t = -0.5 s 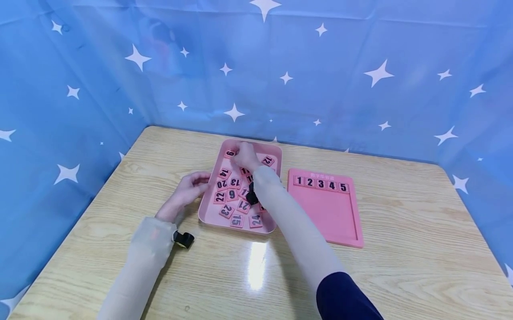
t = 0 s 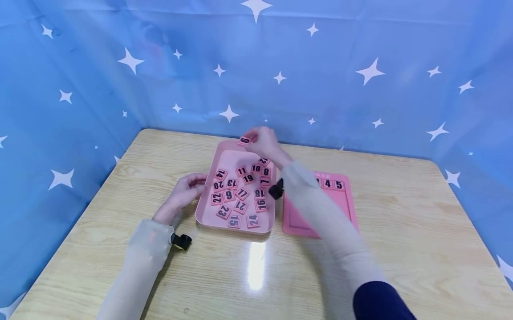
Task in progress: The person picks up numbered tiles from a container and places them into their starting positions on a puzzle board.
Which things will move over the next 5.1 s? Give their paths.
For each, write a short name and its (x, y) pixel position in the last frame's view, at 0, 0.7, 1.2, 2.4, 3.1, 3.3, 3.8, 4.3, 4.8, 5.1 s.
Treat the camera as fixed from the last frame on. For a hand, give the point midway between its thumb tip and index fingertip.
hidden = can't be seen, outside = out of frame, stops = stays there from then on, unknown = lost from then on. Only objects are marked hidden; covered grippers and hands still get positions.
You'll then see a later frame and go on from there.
pink number 6 tile: (253, 163) (299, 178) (300, 188) (298, 194) (297, 193) (296, 191) stops

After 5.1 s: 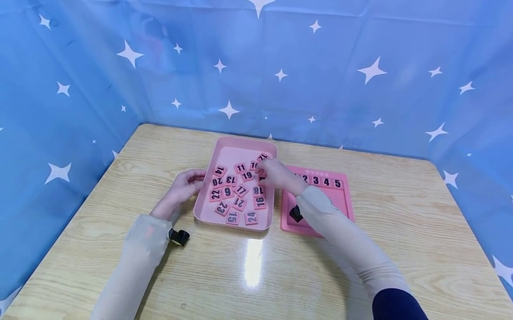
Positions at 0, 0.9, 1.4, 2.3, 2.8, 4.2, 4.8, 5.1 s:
pink number 7 tile: (262, 179) (256, 176) (256, 177) (281, 174) (311, 191) (305, 188) stops
right hand: (262, 178) (256, 176) (262, 179) (287, 178) (320, 195) (316, 194) (313, 187) (282, 170)

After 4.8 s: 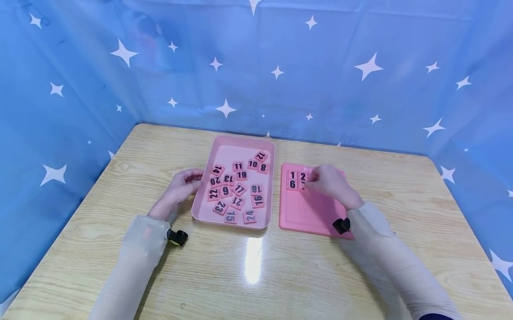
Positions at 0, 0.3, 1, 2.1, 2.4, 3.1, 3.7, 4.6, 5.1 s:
pink number 8 tile: (263, 167) (263, 167) hidden (260, 165) (284, 171) (321, 194) (321, 197) (316, 189) (314, 187)
right hand: (311, 185) (279, 168) (261, 168) (261, 166) (284, 172) (323, 195) (330, 200) (329, 196) (326, 194)

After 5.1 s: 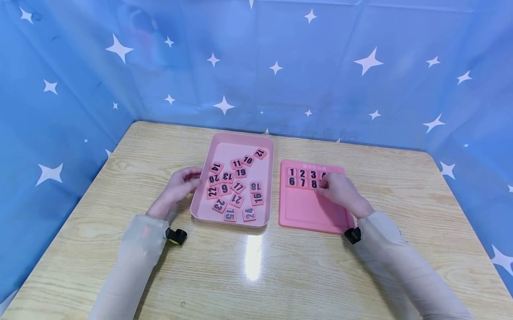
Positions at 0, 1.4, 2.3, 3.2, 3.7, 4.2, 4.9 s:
pink number 9 tile: (224, 188) (224, 188) (224, 188) (225, 189) (235, 183) (309, 180) (326, 187)
right hand: (325, 191) (254, 176) (228, 189) (233, 190) (244, 186) (318, 182) (337, 190)

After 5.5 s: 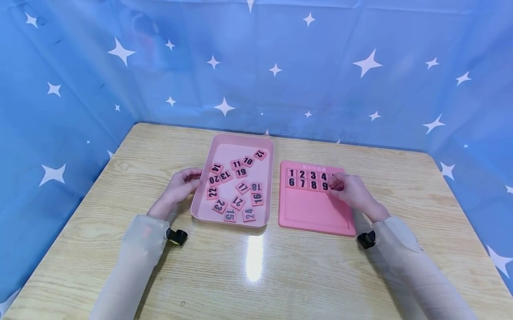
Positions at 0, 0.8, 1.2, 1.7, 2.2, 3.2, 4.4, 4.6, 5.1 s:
pink number 10 tile: (248, 161) (248, 161) (248, 162) (249, 161) (248, 160) (284, 158) (340, 189) stops
right hand: (335, 189) (257, 151) (252, 153) (255, 159) (253, 162) (290, 159) (348, 189) stops

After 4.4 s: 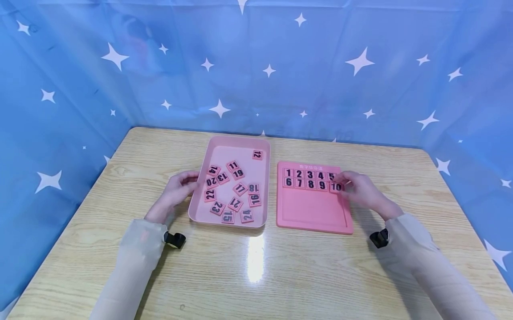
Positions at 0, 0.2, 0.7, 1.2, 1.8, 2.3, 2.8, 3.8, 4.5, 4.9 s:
pink number 11 tile: (232, 165) (232, 165) (232, 165) (232, 165) (232, 165) (232, 165) (233, 165) (233, 163) (272, 161) (291, 187)
right hand: (344, 187) (343, 187) (342, 187) (342, 185) (270, 148) (239, 154) (238, 162) (238, 164) (278, 163) (299, 190)

